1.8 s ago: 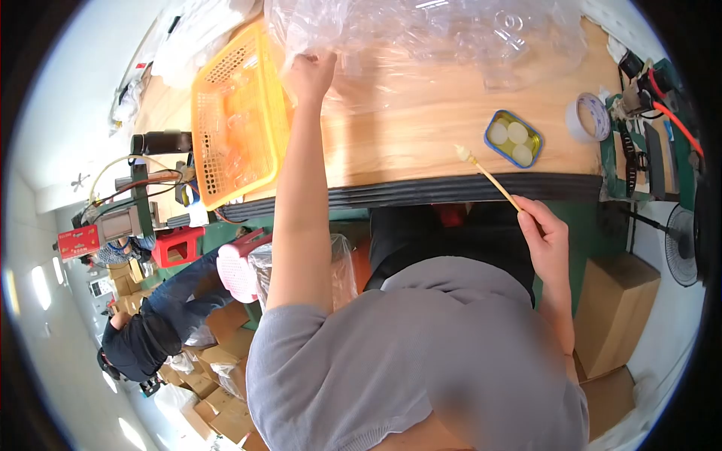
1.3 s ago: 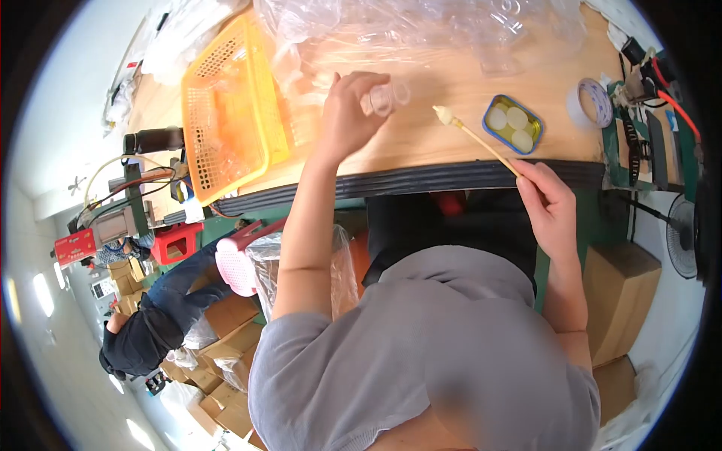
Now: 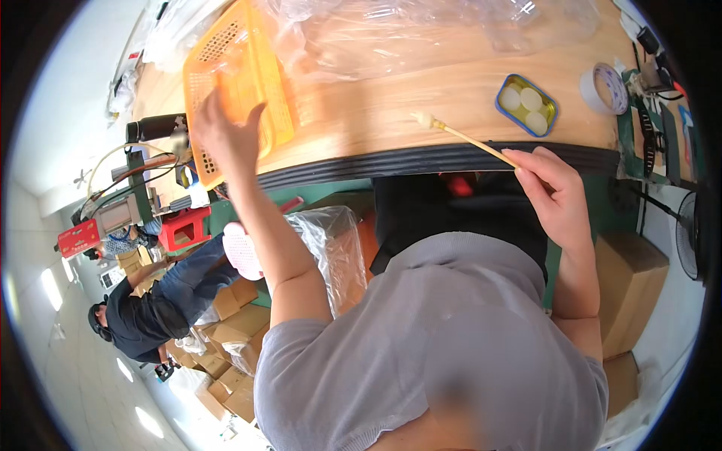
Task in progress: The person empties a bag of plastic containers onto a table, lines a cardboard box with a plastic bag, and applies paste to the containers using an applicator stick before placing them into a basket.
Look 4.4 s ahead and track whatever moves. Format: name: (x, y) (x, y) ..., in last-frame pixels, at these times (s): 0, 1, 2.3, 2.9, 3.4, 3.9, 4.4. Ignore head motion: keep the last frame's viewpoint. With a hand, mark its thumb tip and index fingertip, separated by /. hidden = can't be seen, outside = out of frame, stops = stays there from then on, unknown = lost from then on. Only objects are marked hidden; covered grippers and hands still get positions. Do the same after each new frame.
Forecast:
wooden applicator stick: (469, 140) (528, 133) (469, 135) (499, 142) (507, 139) (506, 147) (499, 149)
bunch of clear plastic containers: hidden outside (257, 102) hidden hidden hidden hidden
bunch of clear plastic containers: hidden hidden hidden (392, 6) outside outside outside
left hand: (256, 104)/(223, 86) outside (260, 106)/(247, 90) (415, 18)/outside outside outside outside
right hand: (520, 170)/(509, 154) (562, 180)/(558, 161) (524, 172)/(515, 153) (543, 186)/(536, 167) (545, 184)/(539, 167) (540, 190)/(535, 172) (535, 189)/(530, 171)

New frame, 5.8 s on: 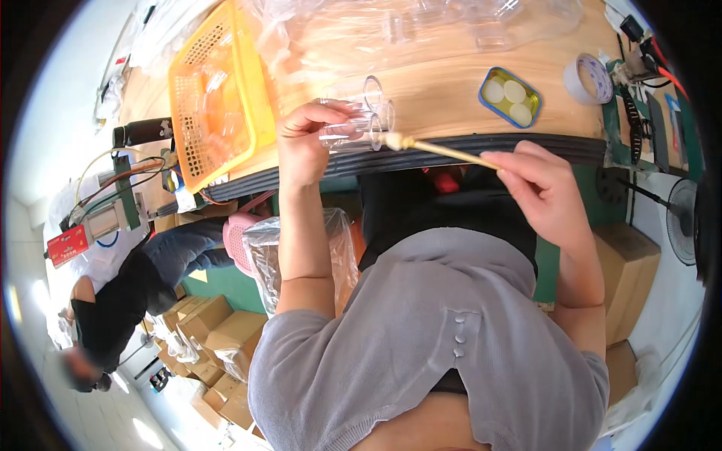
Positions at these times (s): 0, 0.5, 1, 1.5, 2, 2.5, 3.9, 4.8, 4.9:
wooden applicator stick: (443, 151) (441, 140) (455, 131) (547, 117) (543, 111) (548, 108) (530, 109) (459, 113) (443, 116)
large clear plastic bag of containers: (417, 25) (417, 25) (417, 25) (417, 25) outside outside outside stops
bunch of clear plastic containers: (359, 116) (346, 124) (202, 133) hidden hidden hidden hidden hidden hidden
bunch of clear plastic containers: hidden hidden hidden hidden hidden hidden (295, 68) (349, 71) (353, 82)
left hand: (347, 129)/(340, 121) (333, 138)/(323, 130) (209, 148)/(208, 138) (304, 82)/(302, 70) outside outside (309, 75)/(290, 61) (363, 90)/(335, 25) (365, 99)/(335, 31)
right hand: (508, 170)/(496, 151) (503, 163)/(489, 148) (506, 156)/(495, 140) (578, 156)/(577, 142) (575, 148)/(571, 134) (569, 142)/(565, 135) (550, 157)/(545, 145) (508, 148)/(498, 130) (502, 147)/(490, 128)

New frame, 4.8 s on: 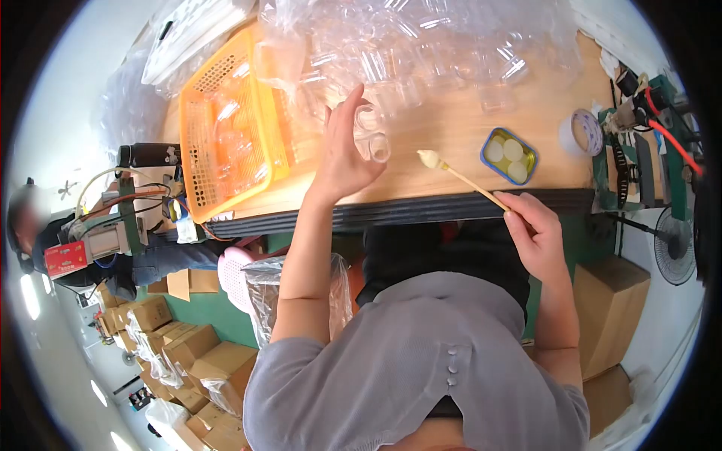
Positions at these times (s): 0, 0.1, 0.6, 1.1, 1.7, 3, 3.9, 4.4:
wooden applicator stick: (467, 182) (454, 185) (440, 194) (427, 180) (438, 177) (496, 165) (488, 171) (468, 176)
bunch of clear plastic containers: (369, 132) (374, 146) (384, 162) (338, 160) (239, 146) hidden hidden hidden
bunch of clear plastic containers: hidden hidden hidden hidden hidden (417, 116) (420, 143) (412, 157)
left hand: (380, 151)/(360, 86) (382, 162)/(364, 96) (382, 165)/(380, 108) (315, 167)/(337, 118) (254, 145)/(203, 139) (421, 135)/(423, 94) (417, 151)/(432, 114) (400, 158)/(422, 121)
right hand: (507, 213)/(501, 197) (503, 213)/(494, 197) (499, 219)/(486, 202) (478, 213)/(466, 193) (484, 210)/(475, 192) (525, 207)/(521, 190) (523, 211)/(519, 192) (513, 207)/(506, 190)

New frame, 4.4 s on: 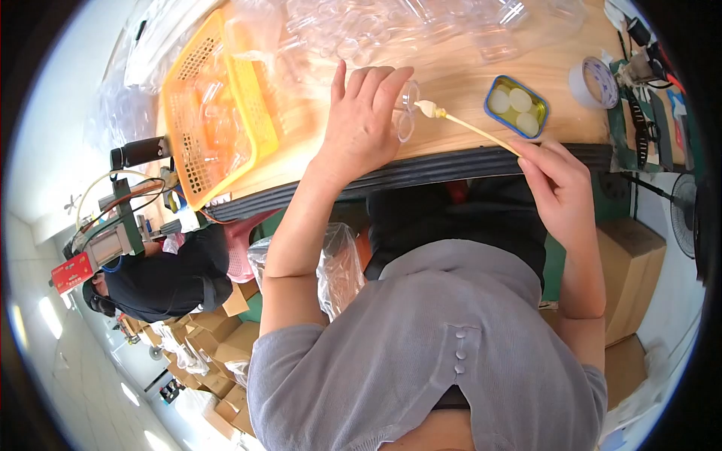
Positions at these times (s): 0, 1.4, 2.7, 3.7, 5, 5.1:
wooden applicator stick: (470, 127) (489, 143) (486, 116) (456, 127) (456, 140) (470, 142)
bunch of clear plastic containers: hidden (364, 70) (378, 67) (364, 104) hidden hidden
left hand: (390, 114)/(409, 69) (371, 77)/(354, 57) (343, 44)/(364, 58) (334, 91)/(351, 100) (325, 35)/(294, 35) (328, 43)/(301, 38)
right hand: (526, 162)/(516, 142) (528, 180)/(521, 163) (534, 159)/(528, 143) (513, 156)/(506, 139) (510, 175)/(499, 158) (518, 178)/(511, 161)

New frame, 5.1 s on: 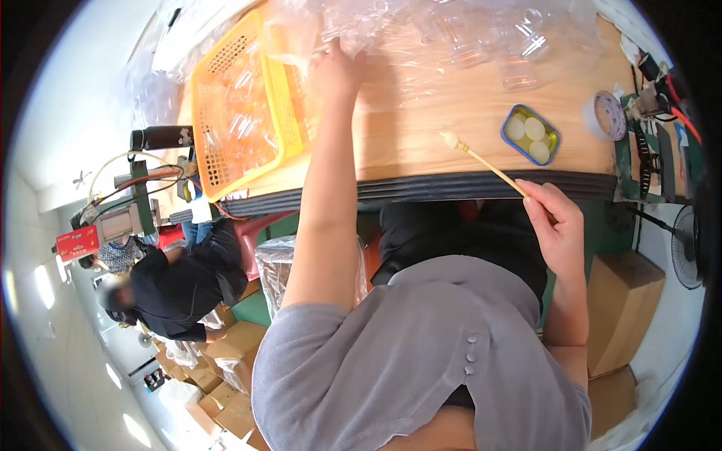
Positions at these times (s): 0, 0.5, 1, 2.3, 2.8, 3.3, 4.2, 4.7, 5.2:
wooden applicator stick: (486, 163) (487, 165) (485, 174) (469, 147) (443, 169) (486, 123) (543, 102) (469, 69) (403, 84)
bunch of clear plastic containers: (345, 42) (379, 60) (344, 39) (386, 125) (352, 130) hidden hidden hidden hidden
bunch of clear plastic containers: hidden hidden hidden hidden hidden hidden (357, 13) (347, 35) (314, 88)
left hand: (361, 57)/(336, 49) (379, 39)/(377, 50) (318, 30)/(325, 32) (369, 109)/(376, 122) (328, 107)/(334, 119) (287, 78)/(286, 63) (370, 5)/(350, 11) (328, 25)/(321, 20) (294, 83)/(287, 72)
right hand: (527, 200)/(521, 184) (525, 202)/(519, 186) (521, 208)/(515, 192) (521, 178)/(514, 159) (505, 200)/(493, 179) (537, 160)/(529, 145) (584, 148)/(577, 130) (531, 107)/(518, 86) (475, 98)/(454, 79)

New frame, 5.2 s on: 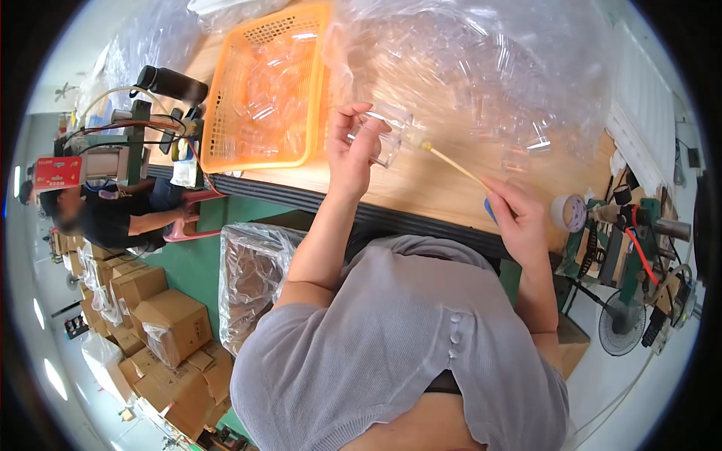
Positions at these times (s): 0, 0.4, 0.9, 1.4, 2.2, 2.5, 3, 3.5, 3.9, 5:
wooden applicator stick: (451, 162) (435, 183) (473, 170) (498, 181) (490, 169) (482, 170) (466, 182) (507, 177) (548, 197) (512, 181)
bunch of clear plastic containers: (384, 132) (369, 134) hidden hidden hidden hidden hidden hidden hidden hidden
bunch of clear plastic containers: hidden hidden hidden (367, 47) (436, 141) (438, 149) (417, 139) hidden hidden hidden
bunch of clear plastic containers: hidden hidden hidden hidden hidden hidden hidden hidden (481, 129) (465, 158)
left hand: (371, 120)/(365, 105) (361, 119)/(349, 101) (368, 93)/(354, 86) (372, 73)/(369, 58) (428, 143)/(446, 122) (427, 148)/(448, 127) (405, 131)/(420, 113) (440, 118)/(433, 105) (477, 144)/(478, 122) (457, 153)/(481, 127)
right hand: (494, 194)/(487, 177) (485, 209)/(477, 193) (506, 206)/(501, 191) (522, 218)/(518, 203) (523, 205)/(520, 190) (517, 203)/(514, 190) (507, 214)/(503, 200) (535, 219)/(532, 205) (559, 240)/(559, 226) (537, 219)/(537, 205)

